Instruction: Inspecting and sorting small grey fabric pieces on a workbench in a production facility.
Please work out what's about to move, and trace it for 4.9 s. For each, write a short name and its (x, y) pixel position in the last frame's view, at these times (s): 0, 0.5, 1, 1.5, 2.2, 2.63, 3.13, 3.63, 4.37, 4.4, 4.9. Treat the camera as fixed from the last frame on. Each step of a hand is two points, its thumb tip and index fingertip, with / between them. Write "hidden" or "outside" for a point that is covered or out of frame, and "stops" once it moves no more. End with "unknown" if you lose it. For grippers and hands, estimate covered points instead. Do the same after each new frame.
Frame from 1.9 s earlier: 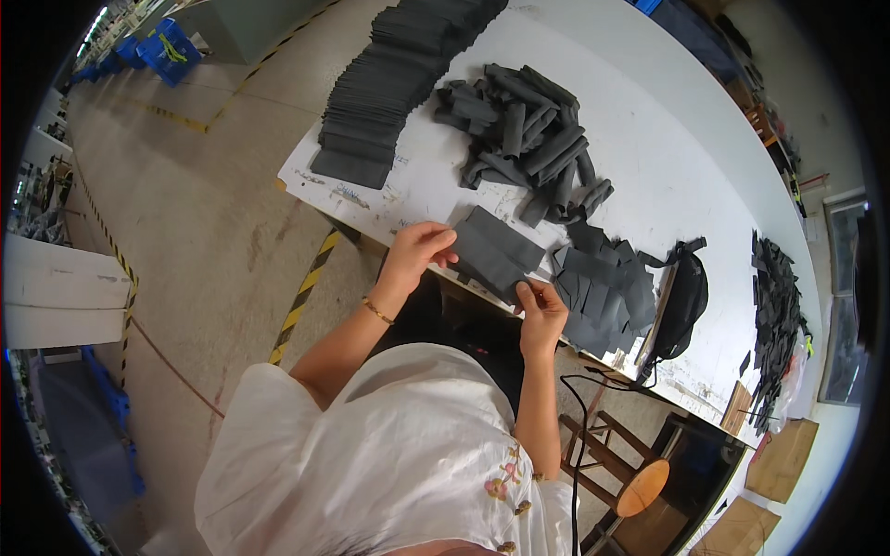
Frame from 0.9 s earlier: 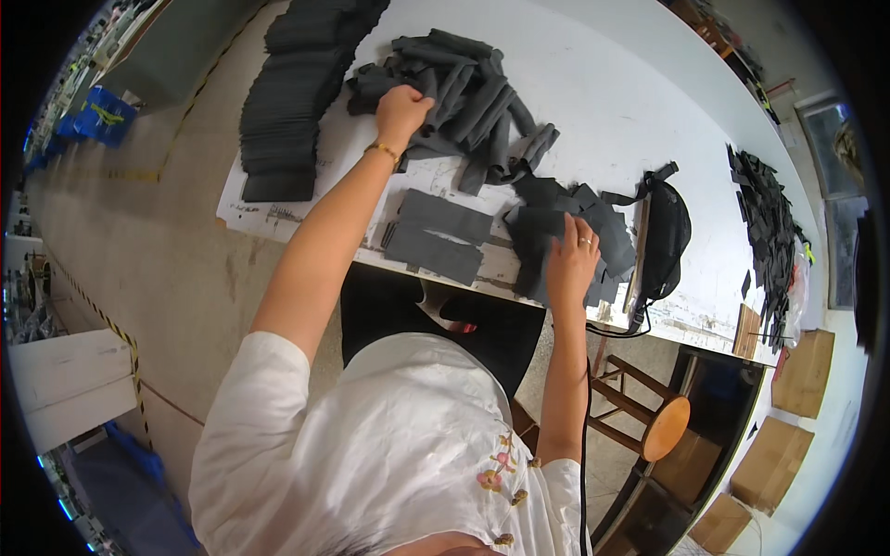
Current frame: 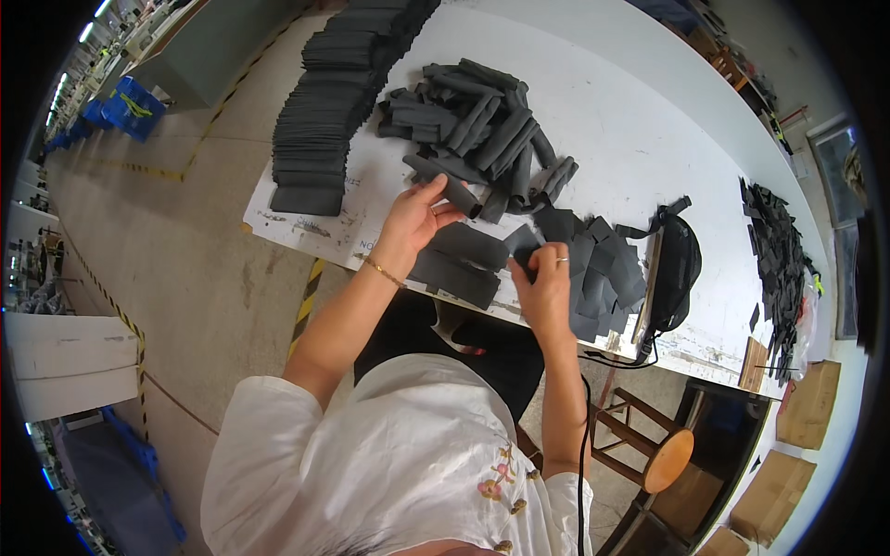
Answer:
grey fabric sleeve: (444, 185) (453, 196) (464, 205) (468, 207) (471, 209) (480, 237) (482, 254) (499, 241) (481, 219) (480, 218) (488, 233)
dark grey insert strip: (528, 253) (512, 263) (516, 263) (515, 249) (520, 266) (520, 298) (522, 306) hidden hidden hidden hidden
left hand: (440, 177)/(451, 178) (462, 201)/(455, 180) (471, 210)/(469, 188) (477, 220)/(471, 183) (502, 241)/(476, 188) (518, 253)/(535, 260) (522, 264)/(546, 270) (521, 234)/(544, 237) (497, 207)/(522, 209) (494, 203)/(520, 205) (465, 198)/(480, 198)
right hand: (515, 264)/(536, 262) (503, 272)/(517, 250) (507, 268)/(516, 251) (513, 260)/(522, 236) (513, 266)/(526, 246) (512, 305)/(526, 294) (517, 309)/(532, 299) (537, 299)/(546, 297) (520, 259)/(528, 263) (523, 254)/(530, 261) (526, 258)/(537, 262)

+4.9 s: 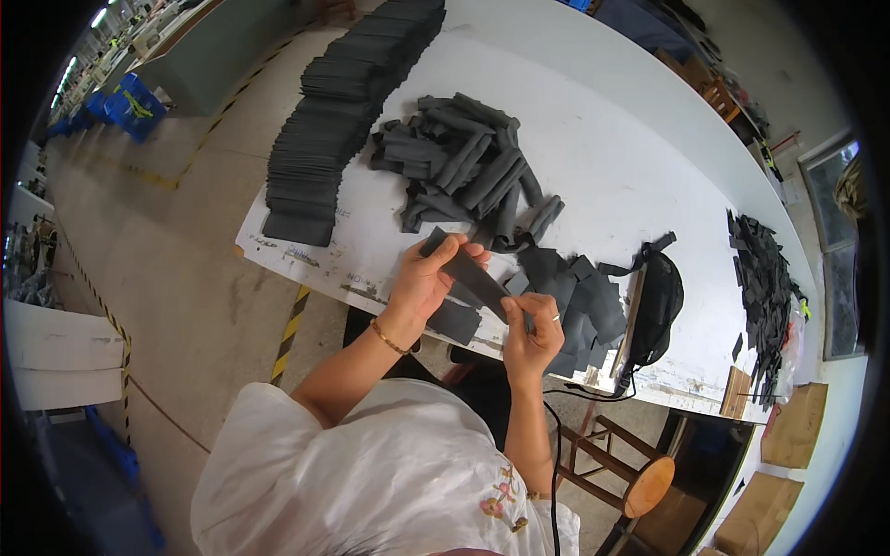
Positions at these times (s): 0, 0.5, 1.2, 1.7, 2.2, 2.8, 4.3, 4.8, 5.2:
grey fabric sleeve: (470, 274) (433, 311) (446, 316) stops
grey fabric sleeve: hidden hidden (457, 158) (459, 138) (460, 188) (466, 210) (468, 214) (452, 231) (454, 247)
dark grey insert strip: hidden hidden hidden (568, 286) (507, 278) (501, 266) (508, 269) (485, 287) hidden
left hand: (449, 238)/(464, 237) (388, 257)/(393, 253) (444, 150)/(435, 151) (452, 153)/(444, 147) (455, 191)/(455, 192) (475, 210)/(483, 212) (494, 250)/(494, 225) (477, 240)/(495, 238) (481, 251)/(502, 251)
right hand: (505, 298)/(517, 301) (470, 320)/(475, 326) (528, 290)/(536, 280) (561, 283)/(563, 277) (498, 294)/(514, 290) (501, 281)/(515, 260) (492, 274)/(514, 246) (483, 299)/(498, 282) (491, 307)/(501, 293)

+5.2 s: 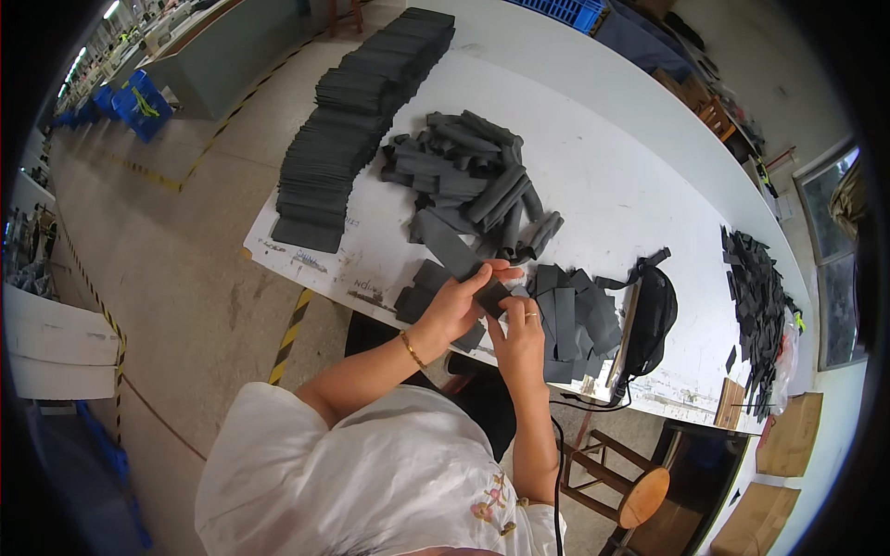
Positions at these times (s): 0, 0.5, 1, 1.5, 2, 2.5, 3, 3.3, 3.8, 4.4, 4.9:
grey fabric sleeve: (460, 260) (462, 262) (457, 260) (456, 260) (430, 231) (476, 254) (490, 261) (489, 261) (445, 313) (451, 322) (451, 322)
grey fabric sleeve: hidden hidden hidden hidden hidden hidden hidden hidden (496, 193) (496, 193) (472, 183)
left hand: (487, 264)/(507, 264) (481, 255)/(502, 257) (483, 259)/(504, 260) (484, 261)/(504, 262) (443, 221)/(472, 216) (453, 241)/(473, 237) (478, 262)/(482, 263) (485, 303)/(482, 312) (427, 276)/(431, 282) (479, 195)/(473, 190) (464, 184)/(465, 190)
right hand: (494, 318)/(505, 304) (497, 308)/(503, 306) (497, 308)/(502, 304) (498, 304)/(503, 300) (534, 301)/(534, 299) (503, 295)/(509, 293) (505, 298)/(499, 292) (505, 300)/(498, 297) (481, 330)/(479, 329) (556, 314)/(563, 317) (565, 315)/(569, 314)

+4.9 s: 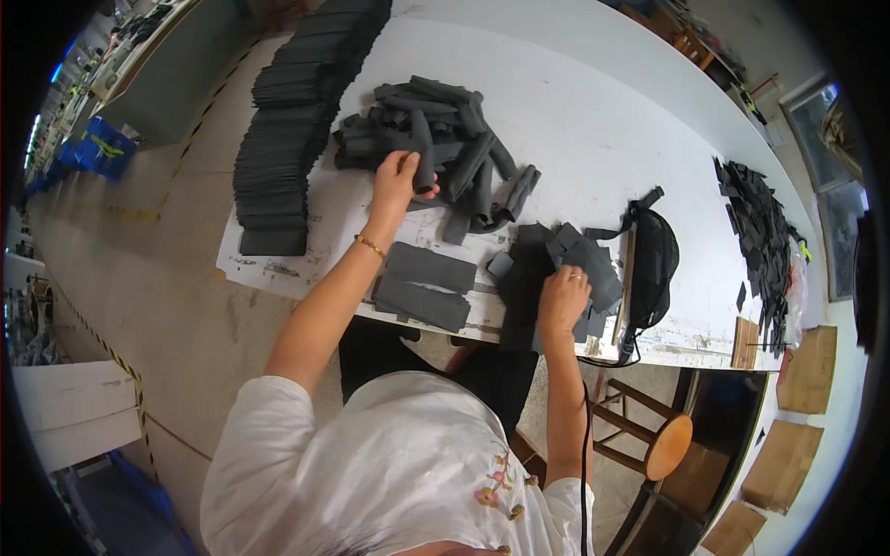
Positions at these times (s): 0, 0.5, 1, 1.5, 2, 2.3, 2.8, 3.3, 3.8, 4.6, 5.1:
grey fabric sleeve: (423, 150) (408, 191) (424, 203) (432, 210) (412, 217) (414, 229) (422, 229) (418, 229) (420, 230) (426, 244) (430, 263)
dark grey insert strip: (560, 261) (475, 259) (472, 247) (484, 247) (458, 273) hidden hidden hidden hidden hidden hidden
left hand: (415, 153)/(419, 158) (416, 192)/(426, 190) (430, 204)/(443, 201) (446, 223)/(454, 206) (445, 225)/(466, 226) (439, 224)/(462, 228) (425, 207)/(453, 204) (426, 218)/(454, 214) (415, 210)/(447, 202) (410, 236)/(422, 235) (373, 245)/(401, 259)
right hand: (553, 271)/(558, 269) (475, 281)/(494, 269) (492, 270)/(494, 248) (497, 259)/(493, 244) (453, 284)/(465, 265) (460, 288)/(468, 274) (471, 280)/(475, 270) (472, 271)/(474, 264) (472, 256)/(481, 260) (464, 289)/(466, 276) (471, 282)/(468, 279)

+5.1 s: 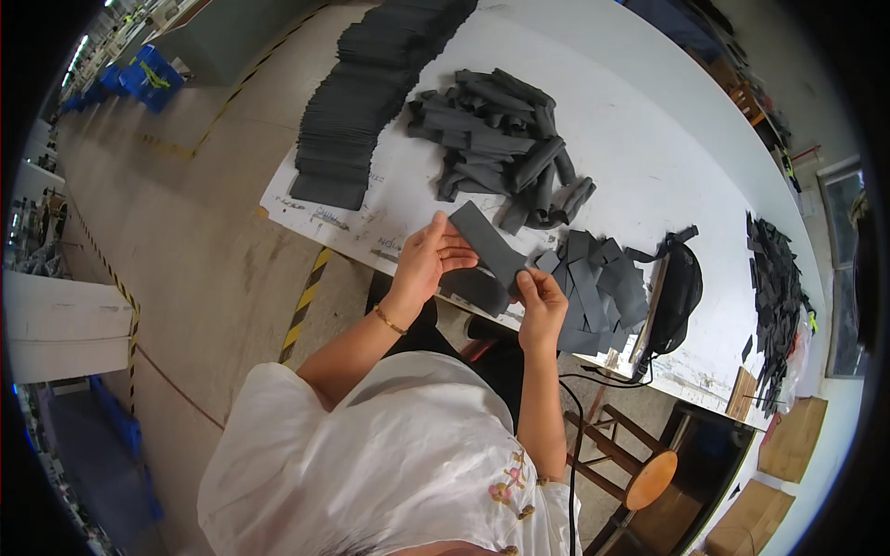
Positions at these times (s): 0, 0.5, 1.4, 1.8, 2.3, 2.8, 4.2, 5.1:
grey fabric sleeve: (489, 246) (477, 273) (474, 286) stops
grey fabric sleeve: (537, 163) (537, 163) (535, 160) (548, 186) (495, 205) (503, 207) (477, 208) (482, 216)
dark grey insert strip: hidden hidden hidden hidden (597, 272) (539, 275) (515, 261) hidden
left hand: (443, 215)/(464, 234) (441, 244)/(447, 255) (526, 149)/(522, 146) (531, 165)/(532, 169) (491, 205)/(501, 203) (501, 209)/(513, 208) (514, 224)/(531, 229) (509, 218)/(532, 225)
right hand: (524, 272)/(519, 270) (513, 283)/(510, 281) (588, 293)/(599, 289) (580, 291)/(595, 282) (580, 280)/(591, 278) (533, 288)/(552, 272) (511, 278)/(524, 270) (518, 271)/(525, 269)

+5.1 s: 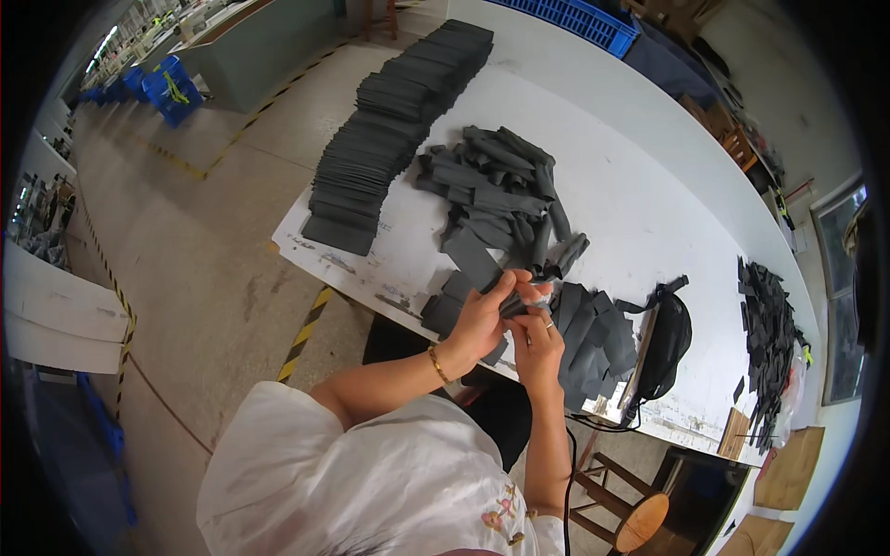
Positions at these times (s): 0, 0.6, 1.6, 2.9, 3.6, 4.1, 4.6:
grey fabric sleeve: (483, 270) (481, 272) (471, 291) (473, 335) (473, 335) (473, 335) hidden
grey fabric sleeve: hidden hidden hidden (517, 249) (513, 248) (512, 254) (498, 257)
dark grey insert strip: hidden hidden hidden (571, 309) (535, 299) (543, 303) (521, 317)
left hand: (507, 272)/(527, 279) (503, 272)/(524, 277) (445, 244)/(458, 241) (504, 213)/(511, 215) (512, 256)/(524, 253) (519, 274)/(530, 265) (528, 277)/(542, 283)
right hand: (513, 321)/(520, 320) (506, 322)/(513, 317) (506, 311)/(512, 314) (564, 318)/(575, 316) (542, 317)/(551, 302) (540, 312)/(556, 293) (515, 324)/(531, 310)

